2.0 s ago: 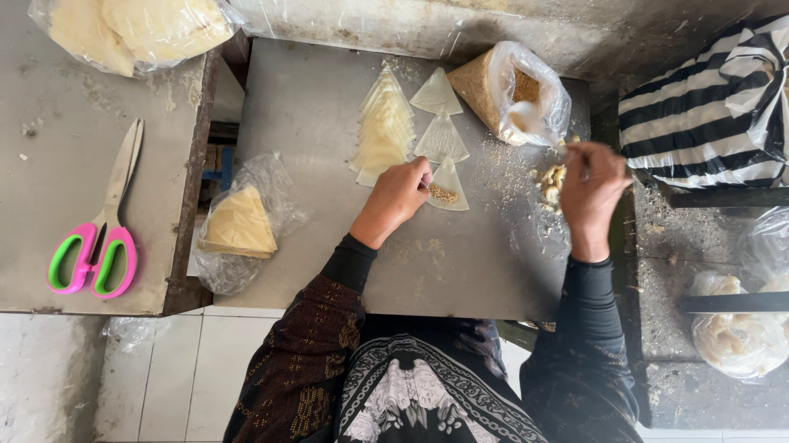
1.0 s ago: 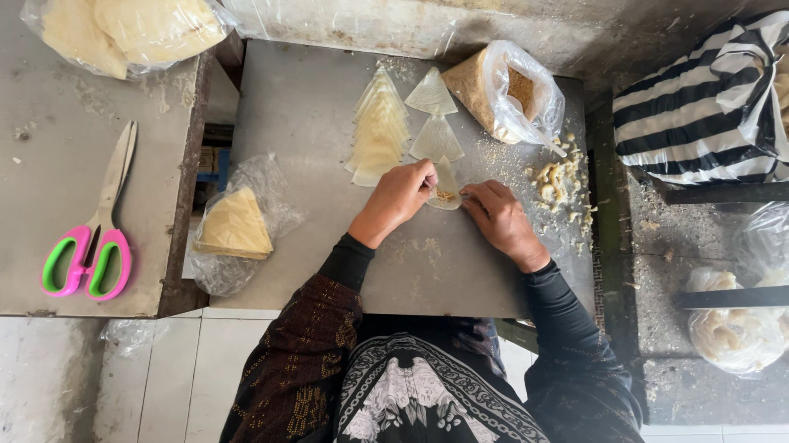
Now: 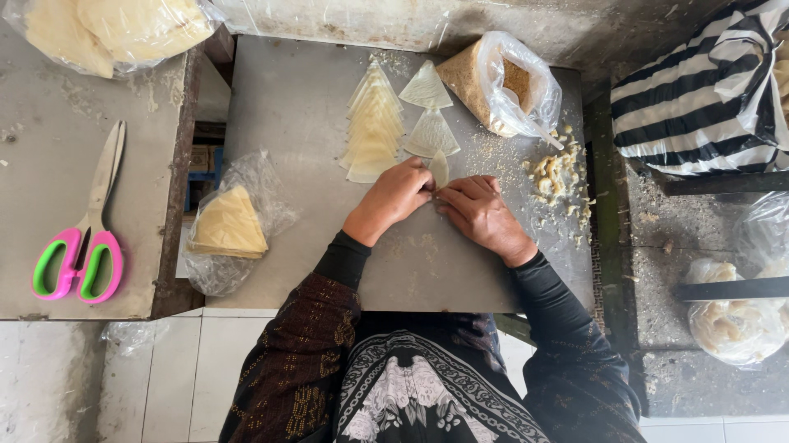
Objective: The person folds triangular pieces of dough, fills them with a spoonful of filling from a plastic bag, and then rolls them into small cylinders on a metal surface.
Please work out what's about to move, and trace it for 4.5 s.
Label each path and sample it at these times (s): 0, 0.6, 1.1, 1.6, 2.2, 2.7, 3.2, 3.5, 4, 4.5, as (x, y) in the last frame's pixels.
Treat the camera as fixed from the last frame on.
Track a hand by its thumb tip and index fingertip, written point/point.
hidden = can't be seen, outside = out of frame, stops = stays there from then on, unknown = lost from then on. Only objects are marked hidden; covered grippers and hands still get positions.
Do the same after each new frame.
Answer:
left hand: (429, 196)/(427, 188) (427, 201)/(426, 186) (430, 187)/(427, 174) (429, 198)/(426, 188) (435, 188)/(428, 182) (433, 183)/(424, 180) (433, 177)/(425, 174) (432, 171)/(426, 168) (430, 171)/(428, 164) (430, 179)/(427, 176)
right hand: (444, 211)/(441, 195) (445, 195)/(442, 185) (446, 196)/(444, 183) (440, 198)/(440, 190) (439, 197)/(440, 188) (439, 193)/(442, 183) (443, 189)/(444, 178) (444, 185)/(445, 176) (447, 182)/(444, 171) (449, 186)/(446, 178)

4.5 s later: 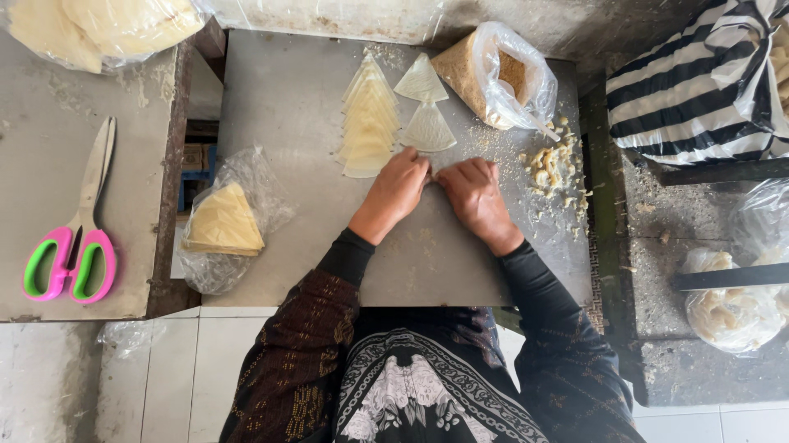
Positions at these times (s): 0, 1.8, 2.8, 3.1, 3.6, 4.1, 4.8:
triangular dough wrapper: (428, 129) (428, 129) (432, 158) (429, 178) (428, 187) stops
triangular dough wrapper: (422, 81) (422, 81) (424, 115) (427, 135) (425, 134) (425, 132) (441, 137)
left hand: (426, 175)/(423, 172) (406, 140)/(405, 134) (422, 148)/(410, 150) (425, 174)/(412, 156) (415, 181)/(409, 167) (414, 181)/(407, 169) (412, 184)/(405, 175)

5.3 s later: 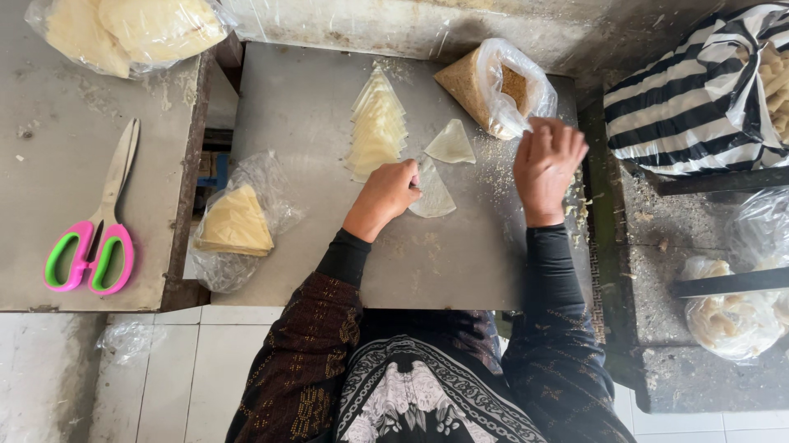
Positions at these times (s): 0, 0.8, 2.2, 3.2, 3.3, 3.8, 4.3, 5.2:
white plastic spoon: (520, 123) (535, 123) (453, 198) (488, 148) (487, 145) (475, 146) (477, 142) (535, 130)
left hand: (417, 189)/(410, 182) (425, 196)/(413, 187) (404, 197)/(400, 189) (405, 197)/(402, 190) stops
right hand: (527, 132)/(528, 128) (554, 135)/(547, 127) (494, 199)/(482, 195) (529, 159)/(519, 155) (528, 157)/(519, 152) (518, 158)/(508, 149) (520, 154)/(511, 151) (464, 220)/(461, 203)

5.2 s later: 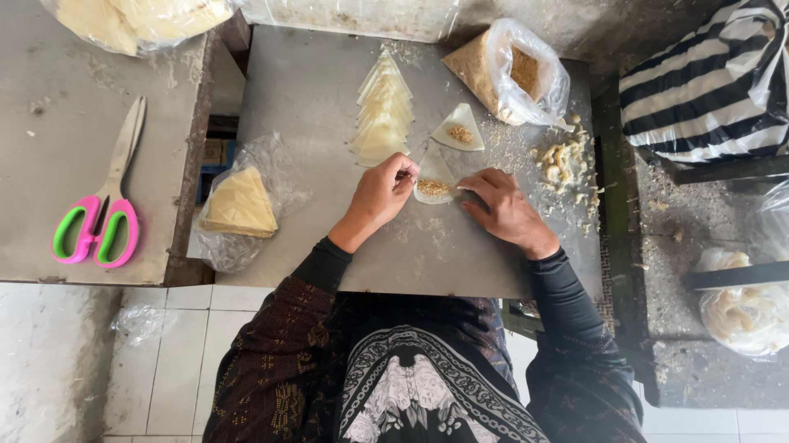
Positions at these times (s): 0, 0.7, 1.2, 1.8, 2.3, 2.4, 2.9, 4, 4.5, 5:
left hand: (414, 178)/(412, 171) (423, 187)/(418, 174) (424, 186)/(417, 175) (425, 188)/(420, 178) (425, 190)/(420, 180) (425, 189)/(421, 180) (426, 206)/(424, 188) (430, 203)/(424, 188) (428, 190)/(425, 179) (425, 201)/(421, 193)
right hand: (466, 204)/(464, 187) (456, 193)/(457, 184) (458, 187)/(453, 179) (439, 192)/(441, 174) (441, 189)/(438, 180) (440, 189)/(438, 181) (439, 203)/(434, 190) (439, 194)/(437, 182) (441, 193)/(438, 183) (436, 200)/(435, 188)

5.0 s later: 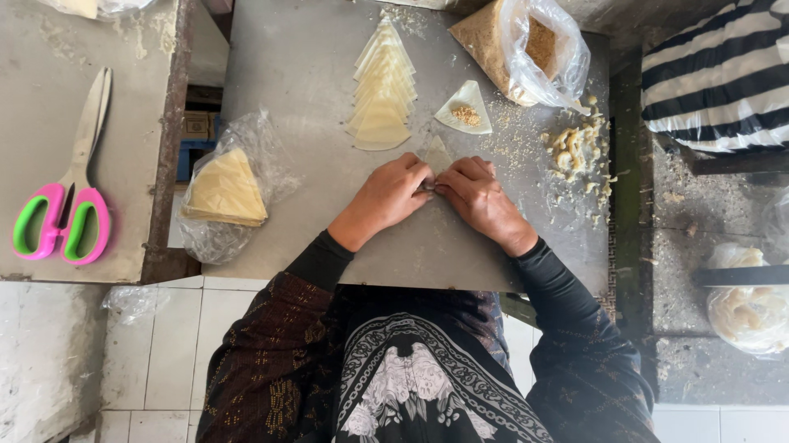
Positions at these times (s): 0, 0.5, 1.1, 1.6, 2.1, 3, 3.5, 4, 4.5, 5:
left hand: (429, 192)/(424, 183) (432, 183)/(426, 174) (428, 177)/(423, 169) (429, 171)/(426, 166) (431, 181)/(445, 172) (435, 184)/(443, 176) (432, 183)/(440, 177) (429, 183)/(435, 173) (430, 172)/(431, 167) (430, 167)/(426, 163)
right hand: (441, 192)/(440, 180) (444, 191)/(443, 181) (445, 181)/(446, 169) (464, 162)/(458, 155) (469, 172)/(468, 163) (456, 174)/(452, 162) (459, 189)/(455, 165) (455, 186)/(450, 170) (448, 179)/(448, 164) (445, 174)/(445, 162)

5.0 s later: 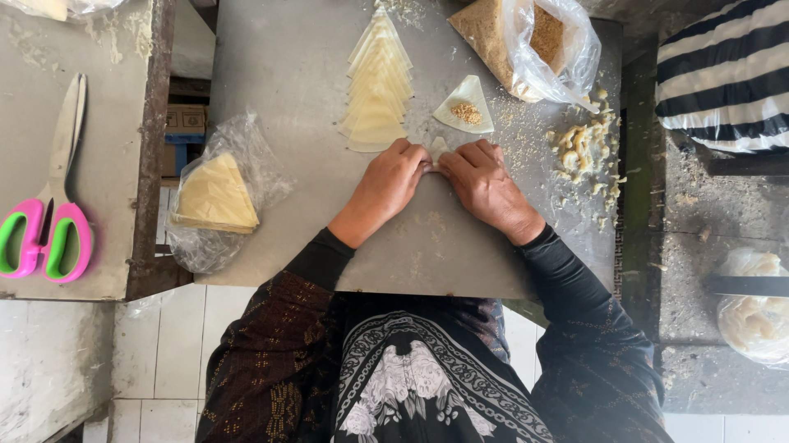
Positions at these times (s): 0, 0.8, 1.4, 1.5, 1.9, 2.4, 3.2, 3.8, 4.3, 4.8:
triangular dough wrapper: (435, 162) (436, 157) (437, 173) (438, 172) (432, 158) (438, 157) outside hidden hidden hidden
triangular dough wrapper: (465, 108) (465, 108) (465, 108) (465, 108) (465, 108) (465, 108) (465, 108) (465, 108) (467, 114) (456, 160)
left hand: (427, 166)/(423, 162) (428, 159)/(424, 151) (423, 177)/(423, 171) (419, 180)/(421, 175) (417, 163)/(425, 144) (430, 163)/(427, 153) (431, 161)/(427, 147) (430, 146)/(424, 130) (443, 116)/(435, 115) (437, 167)/(431, 163)
right hand: (443, 174)/(443, 162) (448, 164)/(445, 152) (454, 183)/(447, 170) (455, 190)/(446, 168) (459, 165)/(441, 131) (445, 168)/(446, 148) outside (525, 134)/(532, 119) (499, 142)/(490, 131) (490, 188)/(479, 169)

